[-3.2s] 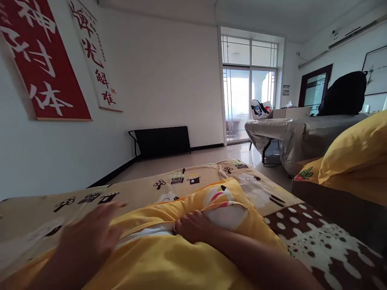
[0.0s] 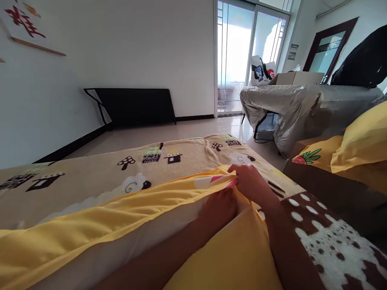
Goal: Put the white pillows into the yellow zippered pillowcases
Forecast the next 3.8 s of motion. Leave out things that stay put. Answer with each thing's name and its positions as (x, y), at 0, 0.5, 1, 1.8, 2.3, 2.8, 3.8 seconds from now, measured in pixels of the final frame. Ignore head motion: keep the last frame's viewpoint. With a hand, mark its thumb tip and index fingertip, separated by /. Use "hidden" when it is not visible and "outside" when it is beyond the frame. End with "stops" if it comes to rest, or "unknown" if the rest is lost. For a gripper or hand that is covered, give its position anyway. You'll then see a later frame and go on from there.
white pillow: (130, 248) (121, 248) (128, 243) (125, 247) (123, 252) (121, 258) hidden
left hand: (230, 202)/(234, 194) (225, 185)/(229, 189) (222, 190)/(224, 182) (232, 195)/(236, 187) unknown
right hand: (238, 180)/(228, 175) (233, 176)/(225, 169) (230, 176)/(223, 169) (229, 180)/(218, 168) (231, 173)/(223, 168) (227, 176)/(219, 171) (228, 180)/(217, 177)

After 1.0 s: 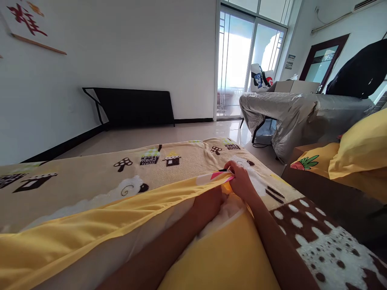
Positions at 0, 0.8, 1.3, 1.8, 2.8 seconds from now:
yellow rabbit-print pillowcase: (175, 217) (177, 221) (174, 225) (170, 225) (171, 227)
white pillow: (124, 250) (121, 254) (118, 260) (115, 266) hidden
left hand: (222, 194)/(224, 187) (233, 200)/(237, 192) unknown
right hand: (231, 180)/(224, 173) (231, 184)/(219, 172) (232, 177)/(224, 172) (229, 180)/(221, 175) (229, 185)/(218, 181)

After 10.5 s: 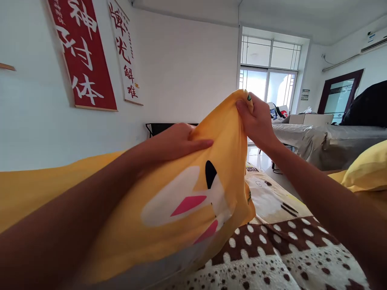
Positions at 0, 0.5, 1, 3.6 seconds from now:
yellow rabbit-print pillowcase: (163, 201) (182, 200) (190, 195) (177, 201)
white pillow: (160, 270) (187, 258) (189, 234) (184, 220)
left hand: (212, 143)/(201, 146) (213, 137)/(201, 146) (221, 143)/(217, 148) unknown
right hand: (236, 100)/(238, 112) (246, 180)/(237, 172) (239, 191)/(240, 191) (243, 188)/(241, 190)

